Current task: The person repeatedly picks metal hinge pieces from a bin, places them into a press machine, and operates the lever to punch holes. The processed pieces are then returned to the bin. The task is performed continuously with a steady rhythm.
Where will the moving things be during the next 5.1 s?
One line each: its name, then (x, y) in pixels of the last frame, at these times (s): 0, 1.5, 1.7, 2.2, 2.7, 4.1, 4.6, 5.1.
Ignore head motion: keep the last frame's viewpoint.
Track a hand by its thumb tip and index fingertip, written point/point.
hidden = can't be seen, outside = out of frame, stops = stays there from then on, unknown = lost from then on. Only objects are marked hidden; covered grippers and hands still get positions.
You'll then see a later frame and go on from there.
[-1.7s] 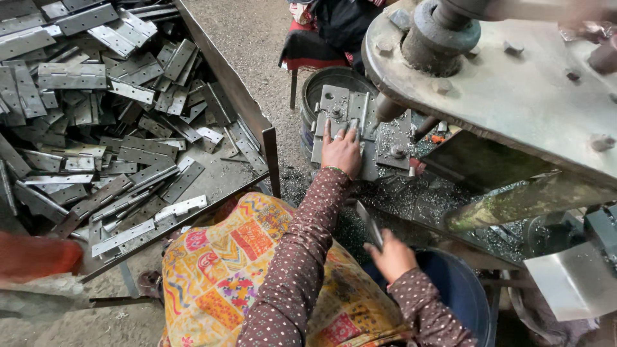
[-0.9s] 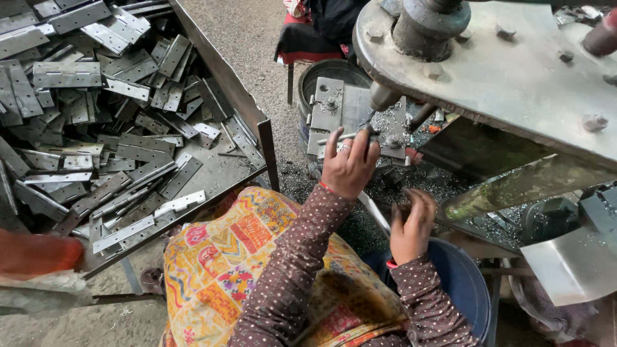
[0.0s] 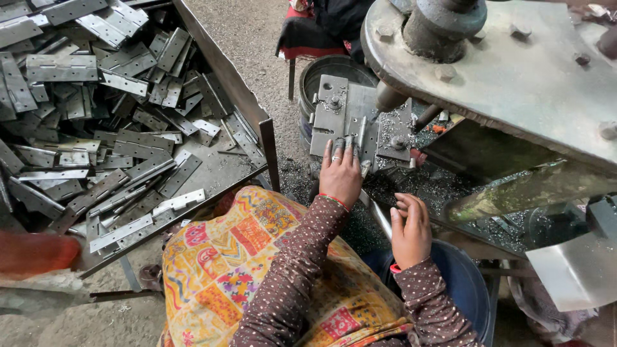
steel press lever handle: (380, 218) (374, 210) (365, 228) (378, 209) (372, 213) (360, 208) stops
steel hinge with holes: (360, 143) (357, 127) (356, 126) (364, 112) (360, 111) (352, 100) stops
steel hinge with holes: (145, 141) (145, 141) (145, 141) (145, 141) (145, 141) (145, 141) (142, 138) (161, 172)
left hand: (355, 166)/(351, 148) (353, 153)/(348, 137) (353, 151)/(348, 135) (361, 141)/(358, 132) (356, 145)/(353, 138) (154, 149)/(148, 126) (133, 149)/(134, 144) (167, 180)/(165, 172)
right hand: (394, 208)/(398, 194) (366, 231)/(385, 220) (361, 245)/(378, 232) (368, 230)/(388, 220) (368, 234)/(386, 224) (409, 218)/(411, 219) (410, 216)/(413, 216) (374, 216)/(375, 212)

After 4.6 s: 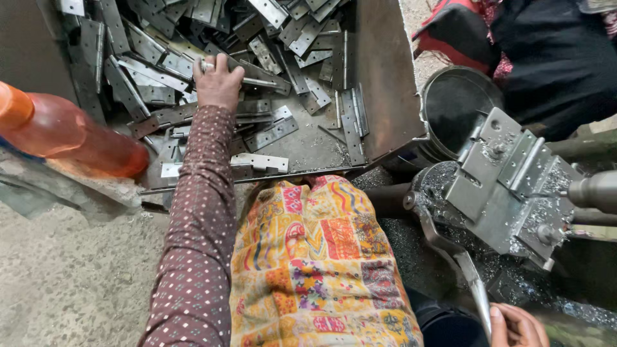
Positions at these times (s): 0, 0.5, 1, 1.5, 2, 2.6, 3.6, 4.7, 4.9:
steel press lever handle: (478, 294) (478, 294) (491, 315) (461, 279) (417, 284) (420, 282) (431, 277) (471, 303) (471, 303)
steel hinge with holes: (251, 75) (287, 147) (507, 263) (499, 226) (495, 213) (502, 196) (512, 165) (496, 225) (471, 199)
left hand: (233, 81)/(236, 77) (280, 153)/(284, 143) (517, 292)/(524, 280) (465, 248)/(471, 226) (464, 232)/(466, 213) (469, 214)/(471, 195) (482, 186)/(479, 178) (522, 236)/(526, 231) (469, 215)/(482, 193)
right hand: (496, 307)/(497, 308) (486, 309)/(487, 304) (480, 306)/(484, 305) (438, 294)/(471, 273) (404, 296)/(424, 290) (405, 293)/(423, 291) (414, 294)/(434, 292) (497, 306)/(530, 304) (494, 304)/(523, 300)

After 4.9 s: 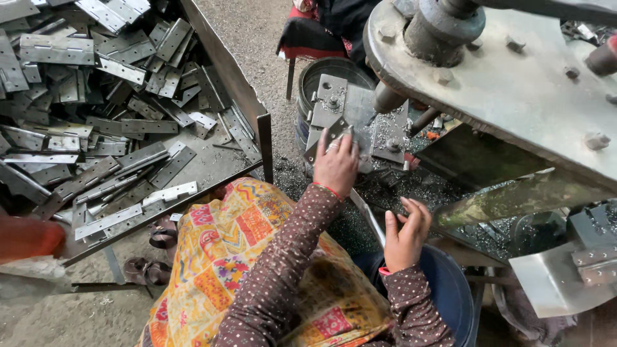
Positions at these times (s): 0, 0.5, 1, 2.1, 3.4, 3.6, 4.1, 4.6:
steel press lever handle: (371, 219) (371, 219) (359, 227) (358, 232) (359, 222) (371, 216) (366, 206) (366, 206)
steel hinge with holes: (333, 140) (357, 140) (357, 147) (358, 128) (361, 95) (362, 101) stops
left hand: (347, 154)/(349, 134) (355, 160)/(350, 144) (352, 162)/(348, 144) (350, 154)/(346, 139) (360, 134)/(356, 132) (351, 152)/(352, 141) (197, 151)/(186, 149) (144, 155)/(139, 153)
right hand: (388, 211)/(404, 198) (378, 215)/(390, 203) (354, 243)/(372, 232) (350, 246)/(365, 239) (352, 245)/(368, 234) (368, 236)/(386, 229) (392, 204)/(397, 201) (406, 209)/(411, 207)

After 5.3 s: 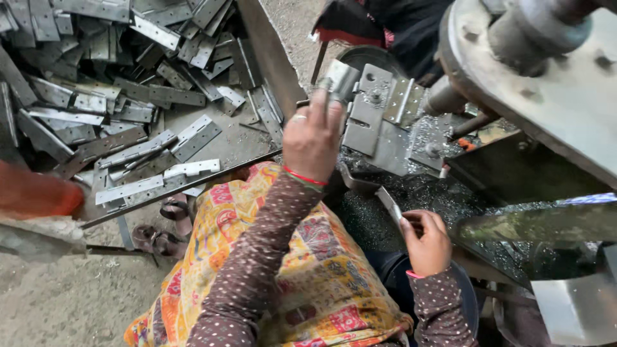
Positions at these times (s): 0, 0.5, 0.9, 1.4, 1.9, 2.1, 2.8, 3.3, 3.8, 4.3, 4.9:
steel press lever handle: (393, 209) (396, 210) (397, 207) (374, 227) (381, 225) (377, 227) (380, 225) (376, 223) (406, 220) (406, 220) (400, 213)
steel hinge with holes: (404, 102) (404, 102) (409, 82) hidden hidden hidden hidden hidden hidden hidden hidden
steel hinge with holes: (335, 89) (393, 152) (397, 126) (392, 139) (394, 127) (394, 125) (398, 115) (401, 97) (395, 162) (370, 135) (395, 139)
left hand: (333, 118)/(331, 106) (381, 173)/(383, 150) (387, 148)/(387, 130) (383, 161)/(381, 145) (387, 146)/(384, 132) (381, 156)/(378, 142) (389, 145)/(387, 136) (389, 128)/(389, 124) (385, 181)/(390, 162) (398, 148)/(397, 140) (387, 167)/(387, 148)
right hand: (404, 220)/(407, 214) (401, 216)/(404, 212) (400, 216)/(405, 212) (368, 242)/(385, 230) (372, 243)/(394, 232) (367, 247)/(384, 238) (370, 243)/(392, 234) (365, 241)/(388, 228) (416, 211)/(432, 201) (412, 215)/(426, 206) (403, 216)/(412, 207)

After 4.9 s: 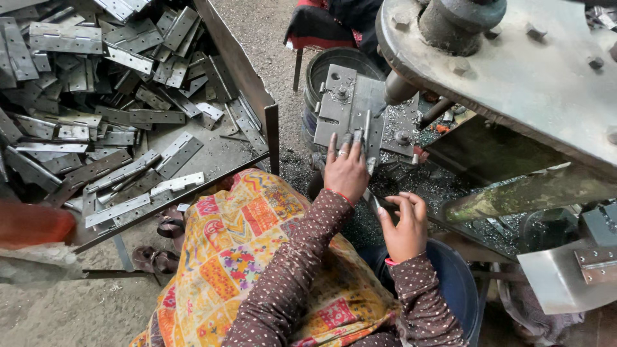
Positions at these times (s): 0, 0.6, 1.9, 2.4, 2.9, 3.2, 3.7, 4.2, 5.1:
steel press lever handle: (376, 205) (365, 221) (374, 212) (369, 220) (367, 202) stops
steel hinge with holes: (366, 135) (366, 134) (371, 112) (370, 96) (363, 94) stops
steel hinge with holes: (178, 155) (178, 155) (178, 155) (178, 155) (178, 155) (178, 149) (200, 143) (200, 139) (267, 140)
left hand: (362, 163)/(360, 145) (358, 158)/(355, 143) (362, 145)/(361, 136) (366, 134)/(364, 127) (216, 162)/(205, 152) (179, 159)/(176, 150) (221, 150)/(222, 149) (209, 145)/(196, 127) (263, 160)/(264, 152)
right hand: (381, 209)/(389, 199) (358, 243)/(376, 230) (367, 233)/(386, 225) (359, 241)/(378, 230) (394, 208)/(400, 202) (398, 213)/(404, 207) (402, 211)/(408, 206) (402, 210)/(406, 206) (365, 210)/(370, 204)

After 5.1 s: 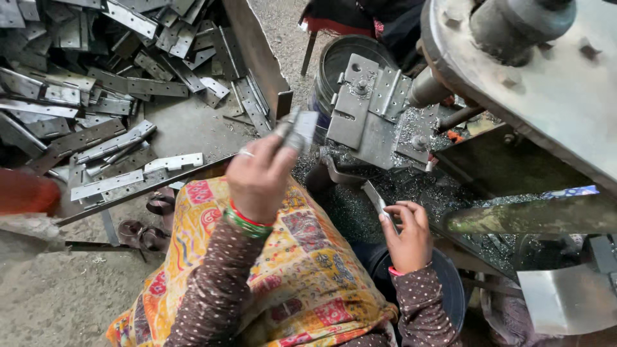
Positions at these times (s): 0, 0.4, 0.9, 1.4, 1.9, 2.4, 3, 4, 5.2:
steel press lever handle: (378, 202) (385, 214) (367, 224) (381, 212) (384, 203) (374, 215) (380, 211) (393, 213) (393, 213)
steel hinge with holes: (390, 94) (390, 94) (395, 86) (395, 79) hidden hidden hidden hidden hidden
steel hinge with holes: (297, 135) (382, 137) (384, 135) (385, 125) (383, 114) (384, 109) (390, 95) (357, 118) (385, 130)
left hand: (287, 155)/(290, 146) (376, 168)/(382, 149) (371, 162)/(371, 148) (376, 149)/(373, 140) (377, 139)/(373, 130) (379, 134)/(378, 126) (383, 119)/(382, 113) (387, 140)/(386, 120) (383, 152)/(378, 133)
right hand: (383, 216)/(388, 210) (385, 216)/(389, 211) (360, 239)/(382, 225) (370, 232)/(392, 225) (376, 223)/(399, 218) (365, 236)/(387, 225) (374, 229)/(393, 224) (400, 209)/(411, 200) (397, 208)/(405, 201)

